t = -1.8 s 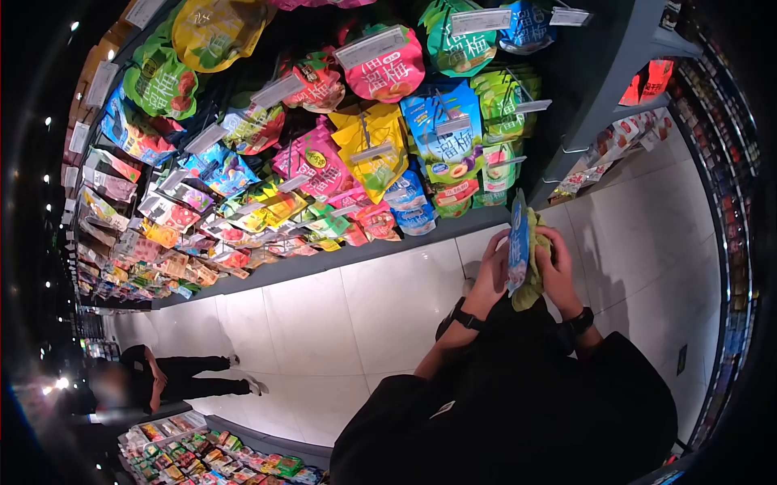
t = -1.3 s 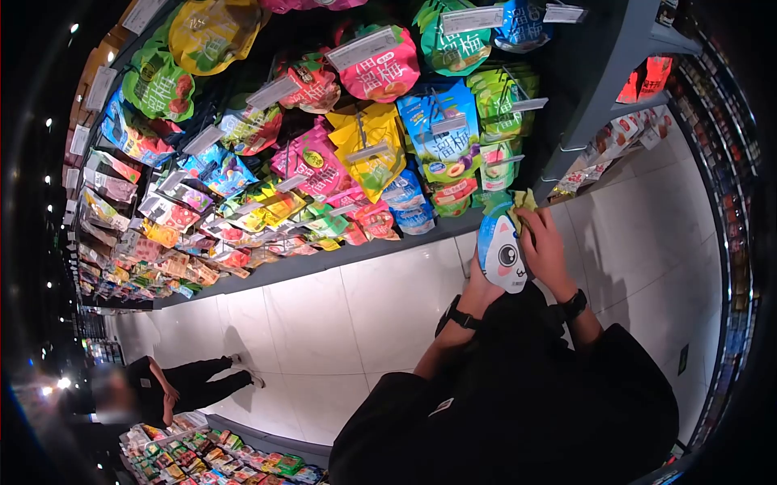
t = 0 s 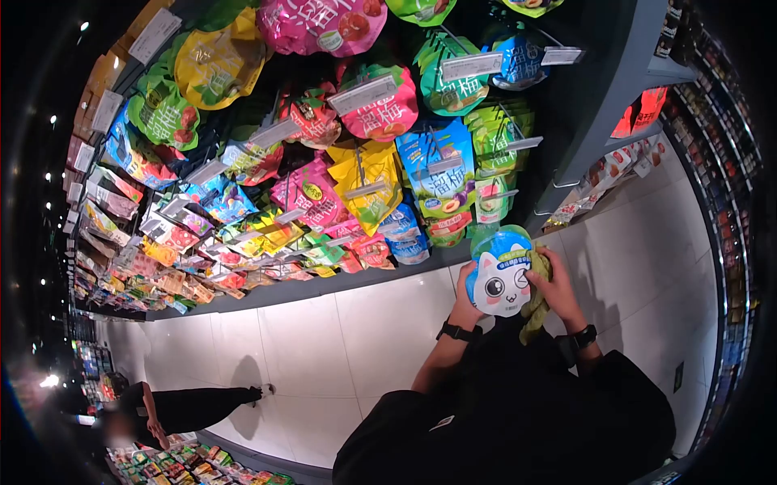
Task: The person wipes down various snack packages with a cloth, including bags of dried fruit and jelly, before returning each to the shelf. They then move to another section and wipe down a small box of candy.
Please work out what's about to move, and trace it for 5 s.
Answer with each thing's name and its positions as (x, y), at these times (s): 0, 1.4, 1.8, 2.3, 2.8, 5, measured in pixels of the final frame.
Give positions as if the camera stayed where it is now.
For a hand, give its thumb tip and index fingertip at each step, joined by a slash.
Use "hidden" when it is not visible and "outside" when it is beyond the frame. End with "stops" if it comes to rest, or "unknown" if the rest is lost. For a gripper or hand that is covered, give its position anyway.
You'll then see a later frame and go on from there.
blue and white cat-face snack pouch: (501, 272) (524, 92) (519, 78) (519, 76) (519, 76) hidden
olive green cloth: (537, 291) (562, 172) (565, 183) (560, 229) (542, 311) (157, 339)
left hand: (475, 261)/(498, 256) (531, 58)/(528, 65) (527, 63)/(513, 46) (668, 210)/(668, 139) (388, 416)/(377, 394) (182, 411)/(179, 406)
right hand: (536, 271)/(541, 252) (562, 163)/(560, 152) (565, 174)/(562, 163) (557, 223)/(552, 212) (534, 310)/(535, 305) (155, 339)/(157, 337)

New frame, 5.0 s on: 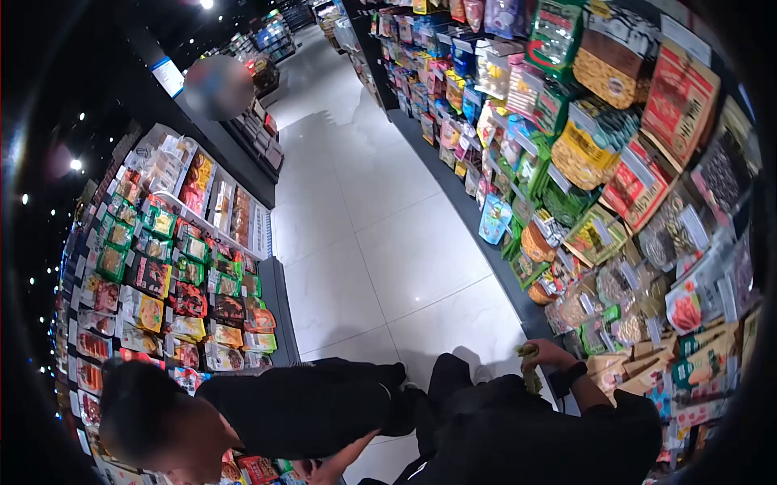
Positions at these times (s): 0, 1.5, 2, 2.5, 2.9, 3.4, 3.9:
olive green cloth: (529, 366) (363, 94) (363, 78) (367, 68) (360, 72) (360, 74) (366, 52)
green candy bag with red and yellow stripes: hidden (392, 25) (392, 25) (392, 25) (390, 25) (373, 24) (364, 56)
left hand: (369, 433)/(375, 427) (335, 169)/(336, 173) (336, 72)/(338, 73) (377, 31)/(378, 26) (385, 29)/(386, 26) (366, 27)/(374, 24) (359, 56)/(366, 58)
right hand: (529, 366)/(526, 353) (365, 92)/(365, 91) (362, 78)/(367, 76) (365, 68)/(370, 67) (358, 71)/(364, 73) (359, 72)/(364, 74) (363, 52)/(369, 50)

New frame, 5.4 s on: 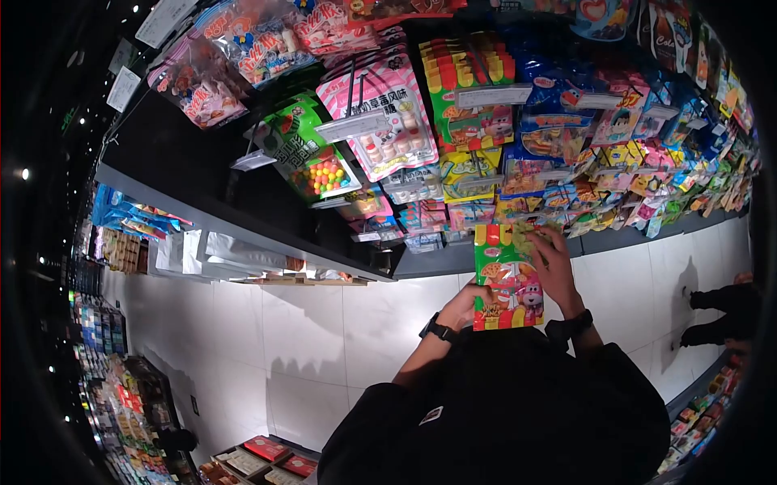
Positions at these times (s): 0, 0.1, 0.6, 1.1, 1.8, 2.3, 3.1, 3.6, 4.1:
olive green cloth: (534, 236) (526, 236) (513, 257) (523, 240) (501, 258) (497, 247) (503, 249) (500, 251) (484, 281)
green candy bag with red and yellow stripes: (509, 276) (510, 275) (504, 252) (498, 258) (495, 254) (491, 263) hidden hidden (477, 263)
left hand: (494, 298)/(510, 273) (496, 291)/(510, 271) (489, 246)/(507, 242) (480, 255)/(499, 249) (494, 256)/(498, 239) (484, 268)/(496, 252) unknown
right hand: (539, 253)/(534, 236) (531, 259)/(523, 242) (514, 290)/(500, 282) (535, 257)/(526, 243) (513, 271)/(507, 254) (489, 272)/(474, 263) (507, 278)/(492, 268) (497, 283)/(479, 278) (492, 283)/(489, 267)

